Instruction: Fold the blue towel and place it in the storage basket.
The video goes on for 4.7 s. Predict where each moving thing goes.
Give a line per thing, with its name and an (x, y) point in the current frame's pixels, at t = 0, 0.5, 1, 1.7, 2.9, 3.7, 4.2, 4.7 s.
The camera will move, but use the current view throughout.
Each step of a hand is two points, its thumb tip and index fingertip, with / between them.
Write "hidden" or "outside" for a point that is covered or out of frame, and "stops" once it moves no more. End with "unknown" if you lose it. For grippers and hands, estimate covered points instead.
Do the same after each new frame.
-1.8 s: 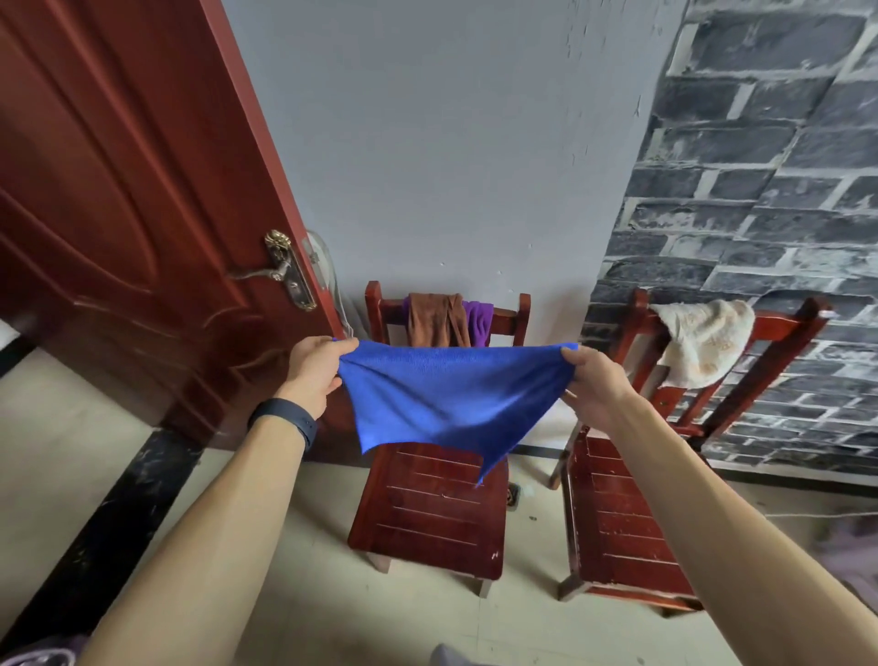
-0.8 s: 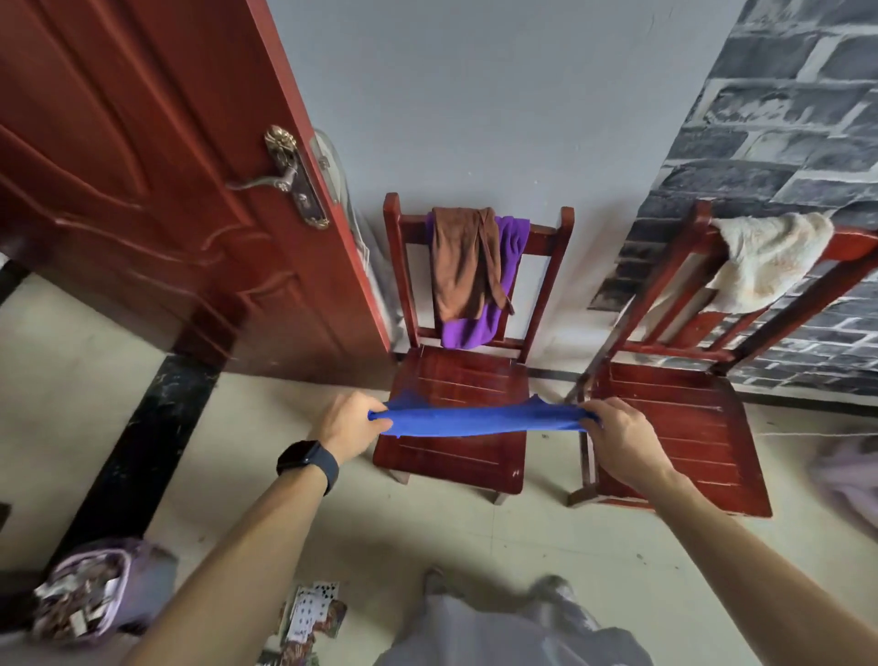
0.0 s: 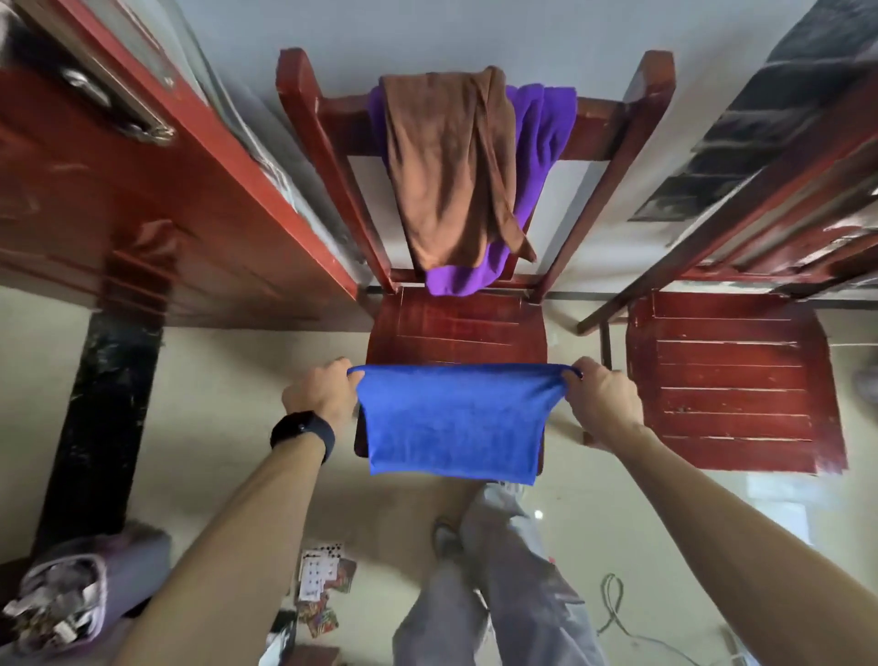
blue towel: (457, 417) (453, 372) (454, 366) (450, 363) (453, 362) (441, 433) (415, 371) (399, 374)
left hand: (353, 366)/(345, 377) (380, 313)/(378, 304) (384, 433)/(368, 438) (369, 408)/(370, 409) (377, 433)/(373, 438) (317, 379)/(318, 380) (255, 335)/(255, 333) (213, 306)/(222, 301)
right hand: (570, 370)/(579, 380) (541, 320)/(549, 309) (526, 448)/(540, 455) (527, 434)/(533, 438) (530, 439)/(536, 443) (609, 402)/(609, 398) (602, 378)/(603, 366) (628, 362)/(623, 377)

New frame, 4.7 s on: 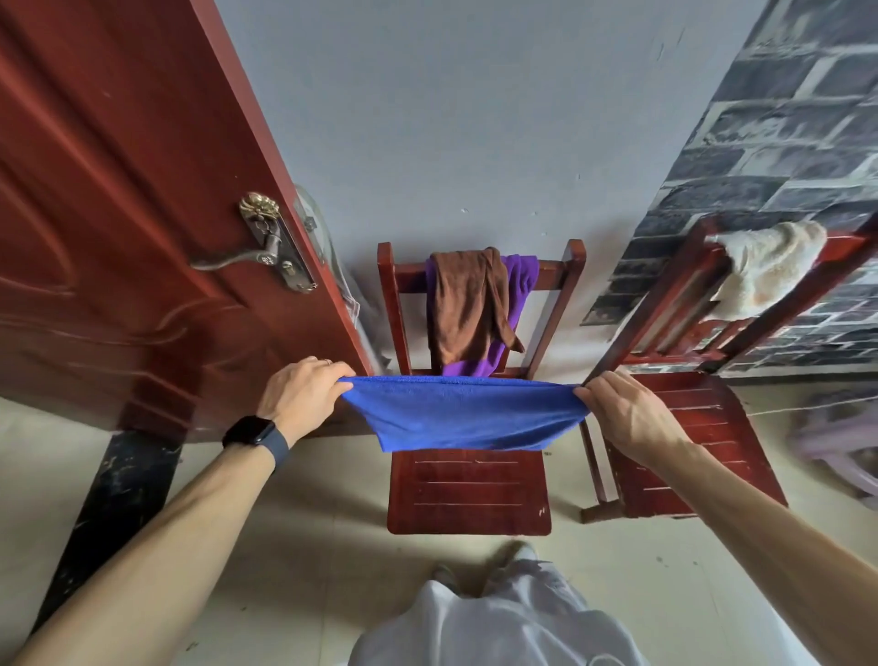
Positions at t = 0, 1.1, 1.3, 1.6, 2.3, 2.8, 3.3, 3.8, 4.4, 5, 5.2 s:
blue towel: (462, 412) (471, 416) (475, 389) (472, 416) (468, 474) (468, 480) (467, 479) (467, 474) (468, 477) (476, 457) (482, 450)
left hand: (344, 381)/(348, 378) (362, 369)/(372, 366) (365, 371)/(373, 368) (373, 452)/(381, 445) (401, 476)/(400, 478) (402, 450)/(398, 451) (403, 444)/(399, 445) (415, 447)/(402, 438) (440, 472)/(428, 447) (475, 433)/(493, 414) (483, 460)/(484, 431)
right hand: (591, 391)/(590, 401) (580, 391)/(590, 392) (584, 386)/(591, 384) (574, 452)/(579, 443) (541, 484)/(541, 487) (537, 449)/(539, 456) (536, 449)/(537, 455) (529, 456)/(544, 456) (495, 471)/(511, 449) (497, 524)/(521, 506) (512, 521)/(523, 519)

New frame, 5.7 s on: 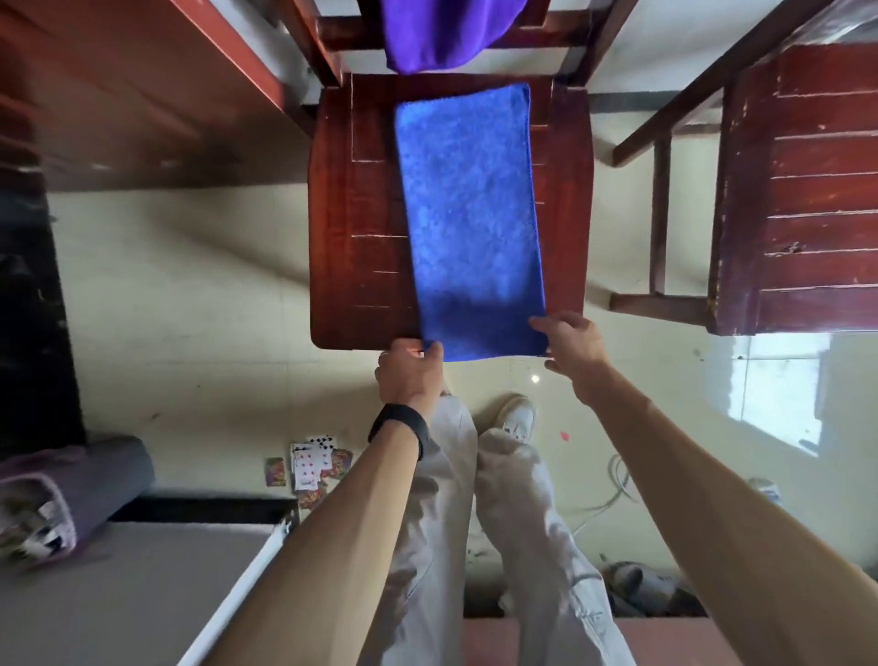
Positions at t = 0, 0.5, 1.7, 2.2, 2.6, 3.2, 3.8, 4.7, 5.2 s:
blue towel: (471, 224) (479, 305) (479, 257) (481, 254) (482, 246) (483, 252) (480, 253) (580, 274) hidden
left hand: (433, 340)/(427, 347) (422, 406)/(404, 408) (422, 195)/(416, 211) (426, 184)/(414, 210) (471, 263)/(469, 216) (461, 253)/(442, 201) (429, 237)/(413, 238) (493, 237)/(498, 200) unknown
right hand: (531, 321)/(537, 322) (544, 410)/(557, 399) (545, 196)/(546, 224) (541, 184)/(553, 229) (507, 249)/(518, 225) (498, 248)/(542, 211) (527, 236)/(537, 236) (673, 290)/(691, 248) unknown

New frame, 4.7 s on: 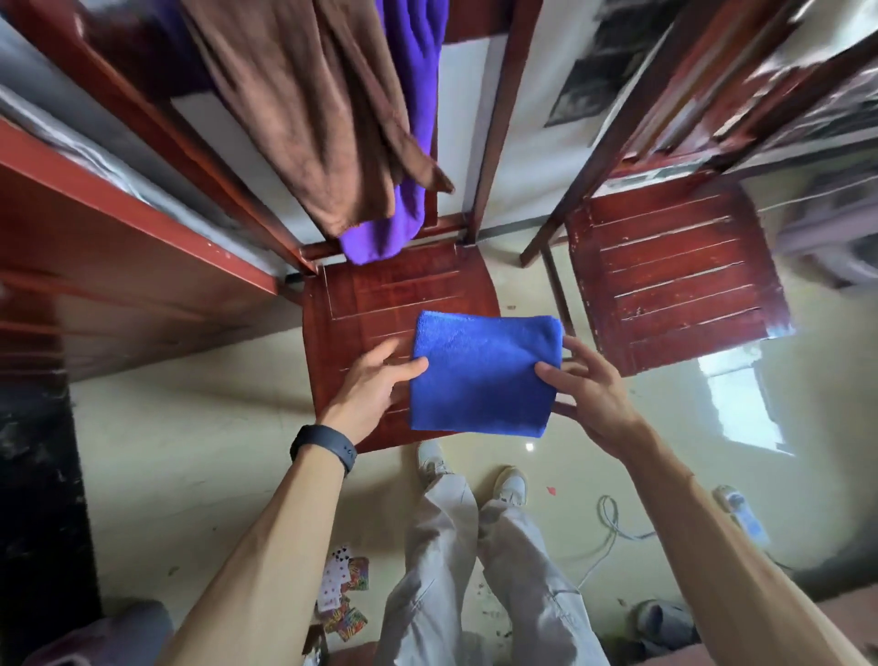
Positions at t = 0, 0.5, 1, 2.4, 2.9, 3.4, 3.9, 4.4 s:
blue towel: (484, 372) outside outside outside outside outside outside outside
left hand: (429, 364)/(430, 340) outside outside outside outside outside outside outside
right hand: (536, 371)/(541, 344) outside unknown

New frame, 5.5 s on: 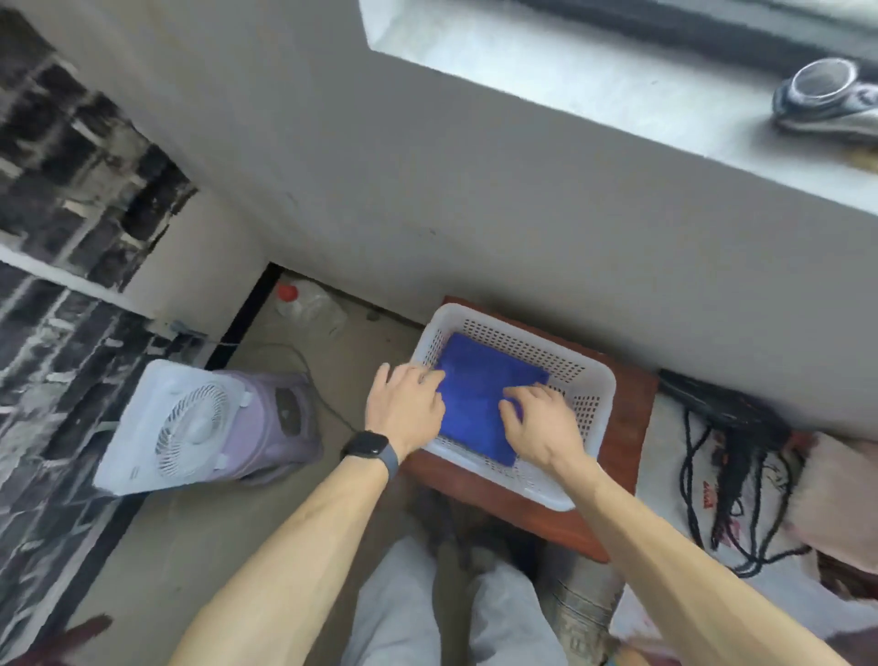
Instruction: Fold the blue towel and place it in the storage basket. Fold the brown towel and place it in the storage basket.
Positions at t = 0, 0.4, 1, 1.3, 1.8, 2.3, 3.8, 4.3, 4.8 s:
left hand: (435, 393)/(440, 368) (148, 620)/(142, 585) unknown
right hand: (506, 402)/(507, 392) (235, 517)/(236, 503) unknown

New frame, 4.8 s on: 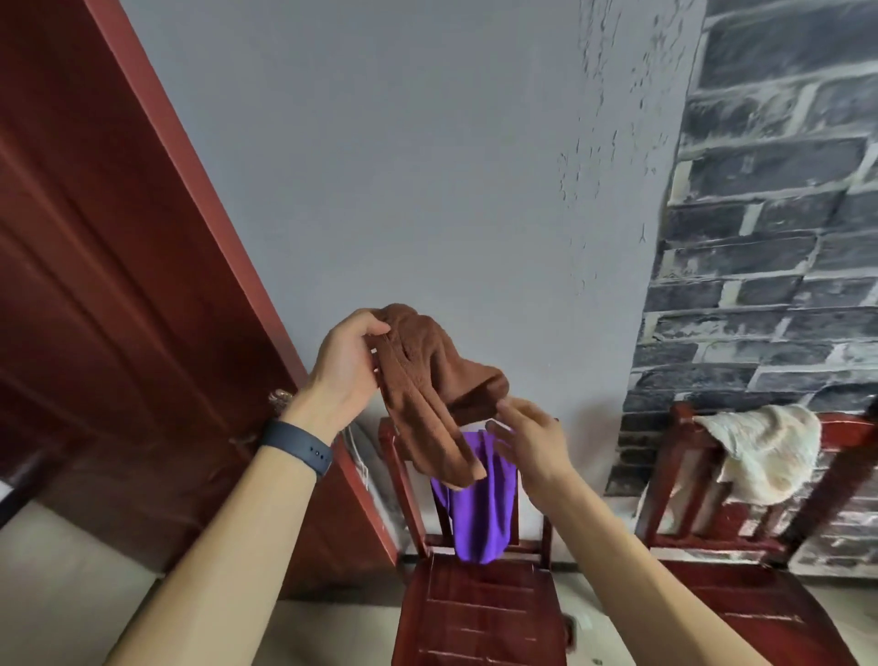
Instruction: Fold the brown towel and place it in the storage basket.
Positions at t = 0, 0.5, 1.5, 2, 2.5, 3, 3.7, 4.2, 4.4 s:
brown towel: (432, 389) (488, 505) (505, 660) (510, 626) outside outside (480, 660) (490, 661) (492, 656)
left hand: (386, 330)/(396, 322) (383, 480)/(368, 479) (422, 652)/(422, 641) (400, 613)/(396, 576) outside (377, 656)/(380, 646) (409, 585)/(408, 571) outside outside
right hand: (500, 401)/(490, 409) (610, 437)/(598, 440) (649, 638)/(645, 630) (631, 590)/(628, 557) outside outside/(579, 660) (539, 592)/(553, 575) outside outside

